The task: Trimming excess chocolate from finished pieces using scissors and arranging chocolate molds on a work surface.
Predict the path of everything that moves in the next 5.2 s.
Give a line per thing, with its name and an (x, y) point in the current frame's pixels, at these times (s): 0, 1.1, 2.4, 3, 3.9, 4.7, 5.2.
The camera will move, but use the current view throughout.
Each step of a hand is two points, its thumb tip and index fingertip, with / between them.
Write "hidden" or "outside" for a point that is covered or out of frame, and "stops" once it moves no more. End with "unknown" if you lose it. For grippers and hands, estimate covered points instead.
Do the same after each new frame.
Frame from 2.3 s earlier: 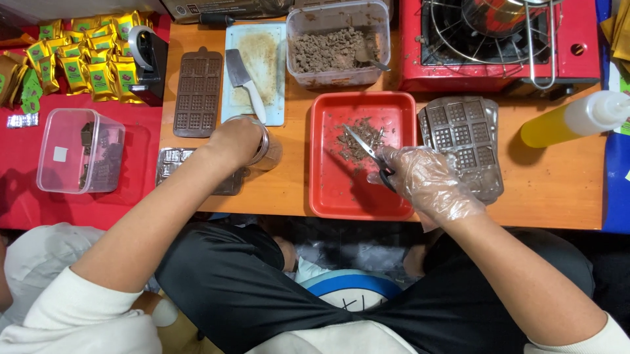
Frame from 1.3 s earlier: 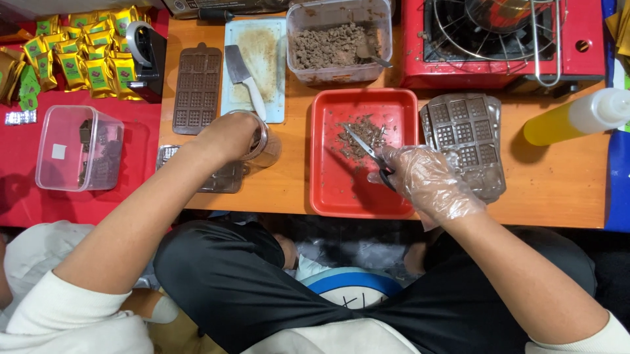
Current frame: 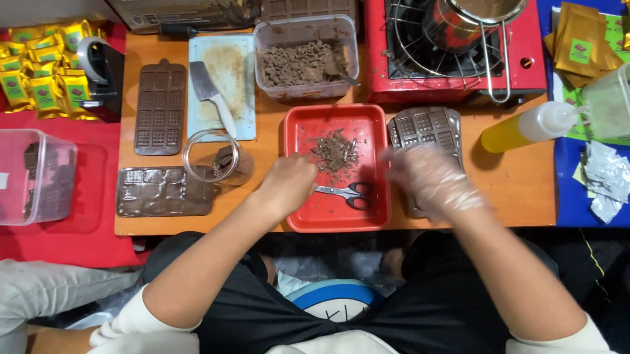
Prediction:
brown silicone chocolate mold: (429, 148) (411, 159) (321, 148) (334, 151) (429, 163) (414, 158) (414, 158)
small chocolate bar: hidden hidden hidden (373, 122) (448, 144) (340, 165) (315, 143)
left hand: (310, 188)/(306, 181) (348, 200)/(349, 174) (328, 175)/(339, 149) (321, 171)/(322, 130) (304, 178)/(308, 146) (345, 181)/(343, 163) (317, 151)/(317, 138)
right hand: (383, 174)/(384, 168) (416, 157)/(409, 141) (325, 168)/(320, 147) (380, 120)/(379, 115) (448, 145)/(445, 149) (345, 168)/(342, 159) (354, 198)/(353, 185)

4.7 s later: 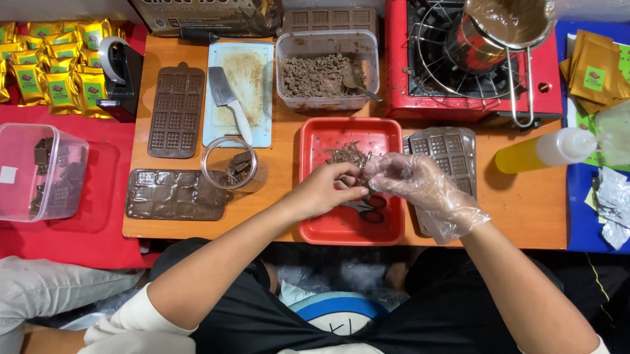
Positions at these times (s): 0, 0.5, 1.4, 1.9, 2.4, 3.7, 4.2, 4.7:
black-handled scissors: (362, 206) (353, 204) (373, 187) (365, 195) (364, 191) (369, 191) stops
small chocolate bar: (360, 179) (335, 156) (332, 141) (347, 155) (347, 163) (342, 154) (336, 151) (343, 154)
left hand: (364, 195)/(362, 176) (338, 164)/(337, 150) (328, 145)/(329, 138) (345, 160)/(343, 152) (346, 161)/(344, 155) (347, 160)/(347, 155) (343, 159)/(340, 151) (346, 165)/(344, 160)
right hand: (367, 182)/(363, 173) (371, 212)/(370, 199) (363, 205)/(360, 191) (349, 211)/(351, 196) (343, 210)/(353, 200) (351, 213)/(358, 204) (355, 206)/(359, 201) (351, 214)/(357, 202)

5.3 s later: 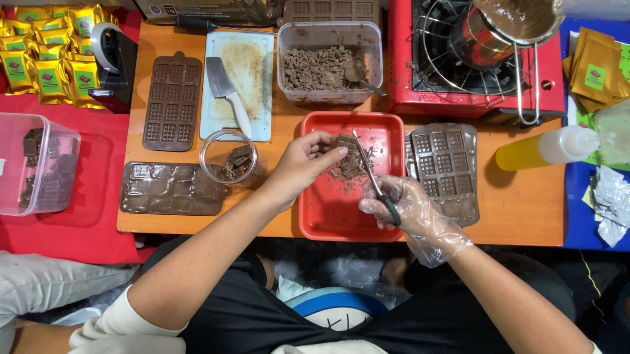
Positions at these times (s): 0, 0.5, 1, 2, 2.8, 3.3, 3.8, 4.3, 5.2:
black-handled scissors: (375, 185) (375, 189) (375, 188) (362, 181) (362, 192) (360, 194) (360, 196) (352, 205) (365, 209)
small chocolate bar: (346, 146) (348, 150) (349, 151) (238, 128) hidden hidden hidden hidden hidden
left hand: (346, 150)/(343, 141) (346, 156)/(346, 143) (346, 155)/(346, 143) (236, 130)/(231, 121) (231, 166)/(233, 157) (220, 169)/(228, 165) (223, 166)/(226, 162) (258, 155)/(254, 154) (225, 162)/(224, 163)
right hand: (360, 206)/(369, 202) (359, 207)/(364, 203) (356, 207)/(362, 203) (375, 211)/(371, 194) (383, 215)/(379, 201) (381, 213)/(376, 201) (383, 213)/(376, 202) (376, 200)/(372, 200) (433, 186)/(429, 168)

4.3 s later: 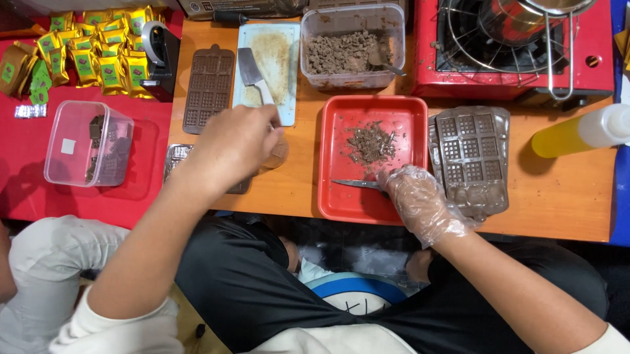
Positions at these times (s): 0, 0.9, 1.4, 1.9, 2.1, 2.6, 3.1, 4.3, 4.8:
brown silicone chocolate mold: (471, 160) (471, 160) (471, 160) (473, 161) (476, 166) (401, 125) (368, 130) (352, 125) (354, 122)
small chocolate bar: hidden hidden hidden hidden hidden hidden hidden (388, 125) (414, 105)
left hand: (275, 130)/(272, 130) (251, 143)/(251, 145) (245, 144)/(247, 150) (252, 127)/(246, 124) (349, 184)/(345, 174) (403, 168)/(400, 148) (378, 143)/(370, 121) (366, 131)/(355, 118) (371, 135)/(358, 121)
right hand: (392, 180)/(389, 181) (453, 167)/(449, 149) (473, 185)/(514, 169) (486, 183)/(487, 176) (489, 175)/(480, 155) (419, 130)/(426, 136) (408, 148)/(394, 141) (381, 145)/(390, 116) (417, 106)/(414, 97)

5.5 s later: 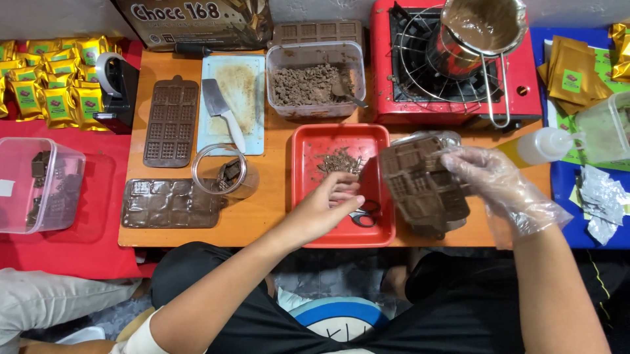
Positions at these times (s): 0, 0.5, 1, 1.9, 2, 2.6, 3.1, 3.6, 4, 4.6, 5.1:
black-handled scissors: (358, 213) (358, 213) (358, 213) (351, 211) (358, 207) (358, 187) (355, 183) (357, 182) (365, 176) (352, 188) (351, 186)
small chocolate bar: (436, 160) (457, 177) (355, 172) (322, 144) (321, 140) (334, 149) (336, 152) (336, 152) (326, 150) (331, 146) (331, 147)
left hand: (361, 198)/(357, 180) (344, 190)/(342, 172) (345, 178)/(348, 168) (318, 146)/(318, 136) (316, 139)/(318, 133) (329, 147)/(329, 142) (332, 152)/(331, 145) stops
right hand: (446, 162)/(439, 164) (462, 172)/(464, 167) (364, 166)/(359, 172) (359, 233)/(356, 216) (353, 226)/(355, 211) (348, 206)/(345, 189) (341, 200)/(342, 187) (344, 203)/(348, 190) (347, 195)/(352, 185) (340, 203)/(338, 195) (336, 203)/(339, 197)

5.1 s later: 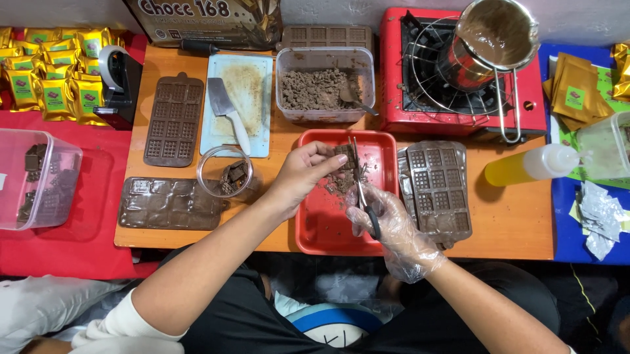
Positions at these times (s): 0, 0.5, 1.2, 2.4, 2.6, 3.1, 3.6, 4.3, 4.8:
black-handled scissors: (361, 195) (361, 192) (374, 186) (364, 195) (364, 196) (364, 194) (372, 195) stops
right hand: (346, 212)/(349, 205) (343, 208)/(350, 203) (354, 203)/(359, 196) (349, 211)/(350, 202) (347, 210)/(350, 202) (346, 210)/(352, 205) (356, 210)/(353, 201) (353, 213)/(355, 205) (353, 214)/(358, 207)

